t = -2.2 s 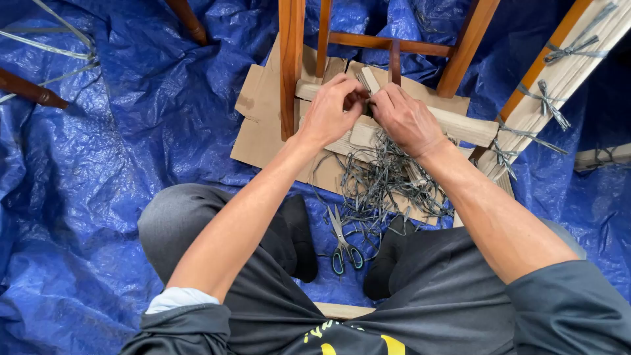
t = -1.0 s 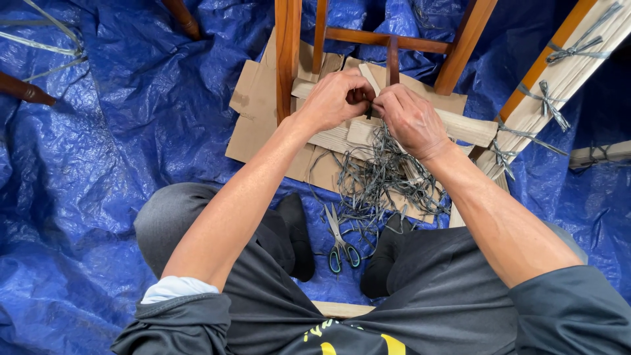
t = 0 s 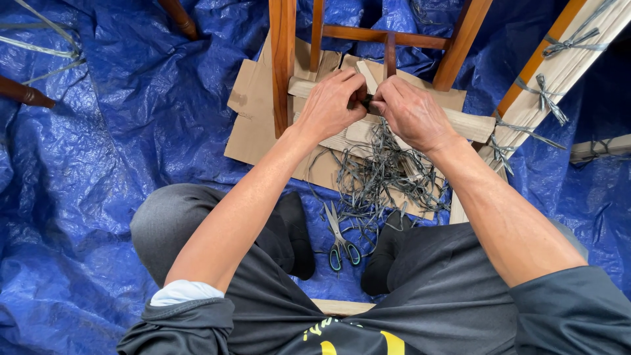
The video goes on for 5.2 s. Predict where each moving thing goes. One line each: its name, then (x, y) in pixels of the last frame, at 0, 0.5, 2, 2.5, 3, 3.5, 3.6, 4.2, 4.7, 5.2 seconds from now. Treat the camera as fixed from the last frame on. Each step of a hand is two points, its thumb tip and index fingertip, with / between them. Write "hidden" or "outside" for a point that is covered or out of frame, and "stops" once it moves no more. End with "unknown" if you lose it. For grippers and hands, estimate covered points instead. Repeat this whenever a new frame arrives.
short grey plastic twine: (367, 101) (370, 99) (381, 92) stops
long grey plastic twine: hidden hidden hidden (373, 165) (433, 109) (396, 76) (393, 66) (374, 57) stops
left hand: (359, 106)/(356, 95) (357, 107)/(356, 98) (374, 189)/(373, 179) (378, 170)/(376, 165) (426, 125)/(430, 120) (354, 25)/(354, 17) (334, 15)/(334, 6) (342, 20)/(346, 9) (344, 27)/(348, 17) (349, 34)/(353, 23)
right hand: (374, 106)/(383, 98) (381, 101)/(389, 93) (421, 103)/(435, 98) (440, 112)/(452, 112) (447, 92)/(435, 109) (434, 111)/(427, 130) (444, 103)/(434, 123) (458, 89)/(433, 96) (467, 80)/(453, 80) (464, 84)/(447, 85)

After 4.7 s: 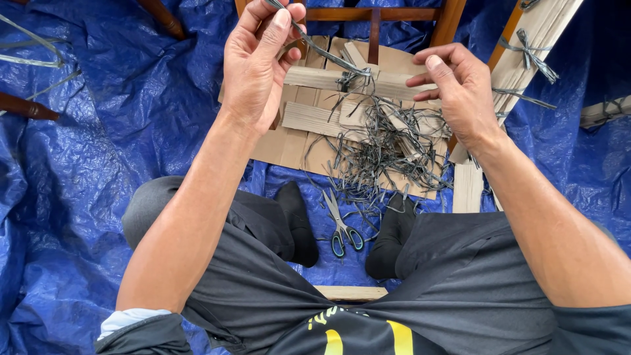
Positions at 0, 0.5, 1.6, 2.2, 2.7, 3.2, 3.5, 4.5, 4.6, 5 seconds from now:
long grey plastic twine: (320, 49) (323, 52) (465, 84) (459, 78) (485, 72) (450, 71) (419, 101) (437, 87) (438, 85) (377, 126)
looped grey plastic twine: (311, 146) (311, 146) (311, 146) hidden hidden hidden hidden (308, 150) (309, 150) (317, 135)
left hand: (281, 20)/(285, 10) (291, 27)/(293, 15) (386, 166)/(384, 154) (373, 136)/(383, 129) (353, 95)/(370, 83) (386, 109)/(403, 104) (402, 84)/(410, 81) (323, 177)/(316, 176) (319, 176)/(313, 178) (300, 149)/(307, 148)
right hand: (432, 57)/(420, 58) (429, 61)/(414, 65) (465, 99)/(461, 120) (453, 89)/(454, 115) (486, 67)/(463, 92) (446, 85)/(416, 87) (440, 91)/(414, 97) (439, 101)/(428, 112) (439, 100)/(429, 111) (383, 138)/(374, 149)

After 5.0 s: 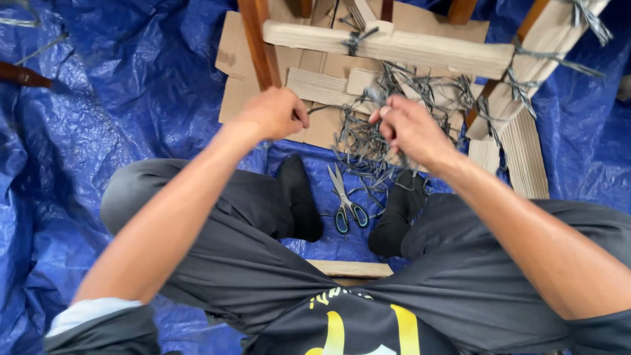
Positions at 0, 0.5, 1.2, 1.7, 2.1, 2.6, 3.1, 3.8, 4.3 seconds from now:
long grey plastic twine: (378, 99) (305, 132) (333, 122) (400, 70) (403, 59) (403, 52) (424, 49) (427, 30) (424, 25)
looped grey plastic twine: (317, 108) (227, 102) (310, 131) stops
left hand: (297, 125)/(304, 124) (251, 64)/(259, 57) (318, 111)/(323, 107) (390, 52)/(405, 34) (398, 53)/(403, 35) (416, 37)/(407, 27) (409, 35)/(409, 29) (404, 50)/(405, 41) (399, 49)/(406, 43)
right hand: (383, 111)/(375, 123) (308, 129)/(317, 121) (352, 87)/(342, 89) (401, 78)/(391, 77) (413, 53)/(404, 53) (409, 50)/(398, 58) (414, 75)/(405, 91) outside/(428, 17) outside

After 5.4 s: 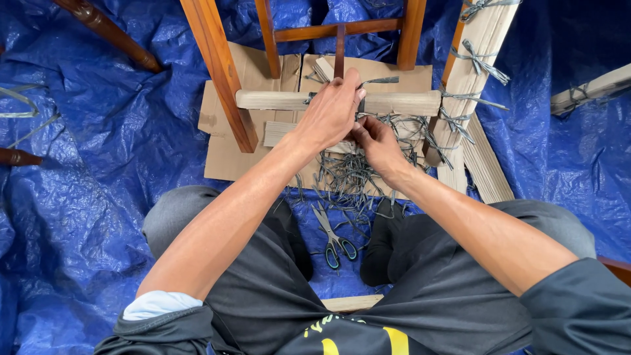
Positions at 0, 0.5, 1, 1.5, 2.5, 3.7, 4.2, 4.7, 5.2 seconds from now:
left hand: (362, 91)/(352, 91) (366, 100)/(366, 94) (361, 108)/(360, 102) (353, 111)/(353, 102) (339, 143)/(349, 138) (336, 86)/(343, 76) (349, 108)/(350, 92) (351, 102)/(356, 99) (343, 126)/(339, 125)
right hand: (353, 125)/(350, 133) (376, 108)/(373, 111) (369, 99)/(370, 109) (366, 104)/(363, 94) (364, 76)/(370, 76) (360, 93)/(363, 101) (366, 103)/(361, 95) (371, 104)/(364, 97) (372, 75)/(382, 73)

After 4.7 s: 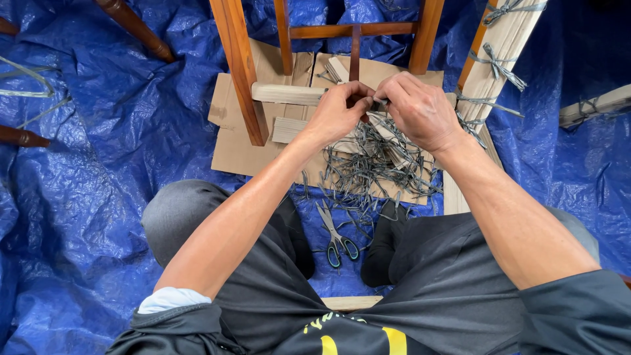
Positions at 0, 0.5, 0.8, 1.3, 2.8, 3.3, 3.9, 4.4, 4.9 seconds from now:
long grey plastic twine: (380, 102) (380, 99) (384, 99) (381, 97) (393, 94) (390, 94) (381, 94) (382, 93) (379, 98)
left hand: (370, 99)/(375, 98) (360, 123)/(355, 122) (365, 130)/(359, 128) (370, 127)/(367, 130) (381, 98)/(378, 95) (380, 97)/(377, 92) (375, 95)/(370, 89) (373, 100)/(373, 93) (368, 98)/(365, 94)
right hand: (391, 102)/(385, 95) (394, 74)/(404, 73) (393, 72)/(403, 73) (379, 113)/(378, 105) (393, 95)/(401, 96) (390, 96)/(393, 101) (383, 99)/(383, 96) (382, 99)/(380, 101) (394, 104)/(398, 109)

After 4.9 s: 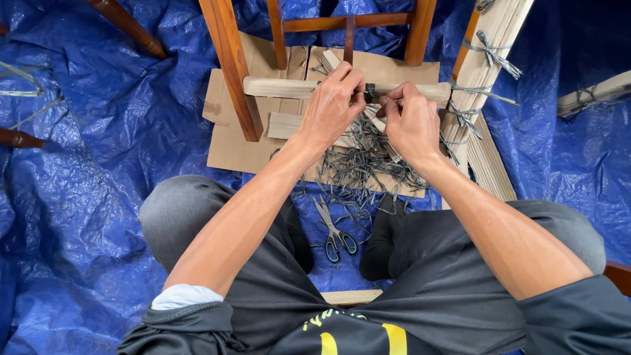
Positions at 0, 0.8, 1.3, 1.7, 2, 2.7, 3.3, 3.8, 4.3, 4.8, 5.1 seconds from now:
looped grey plastic twine: (276, 155) (276, 155) (278, 157) (345, 175) (388, 172) (439, 130) (424, 145) stops
tangled pile of grey twine: (365, 161) (365, 161) (365, 161) (365, 161) (365, 161) (365, 161) (365, 161) (365, 161) (382, 145) stops
left hand: (359, 93)/(357, 89) (334, 131)/(328, 128) (316, 187)/(295, 170) (345, 180)/(346, 173) (380, 164)/(392, 159) (345, 185)/(343, 178) (316, 145)/(317, 139) (345, 188)/(345, 180) (324, 171)/(323, 152) (339, 219)/(332, 206) (334, 200)/(331, 199)
right hand: (386, 98)/(390, 104) (397, 81)/(411, 96) (388, 152)/(403, 160) (374, 187)/(375, 165) (383, 174)/(380, 165) (434, 138)/(426, 146) (418, 151)/(425, 156) stops

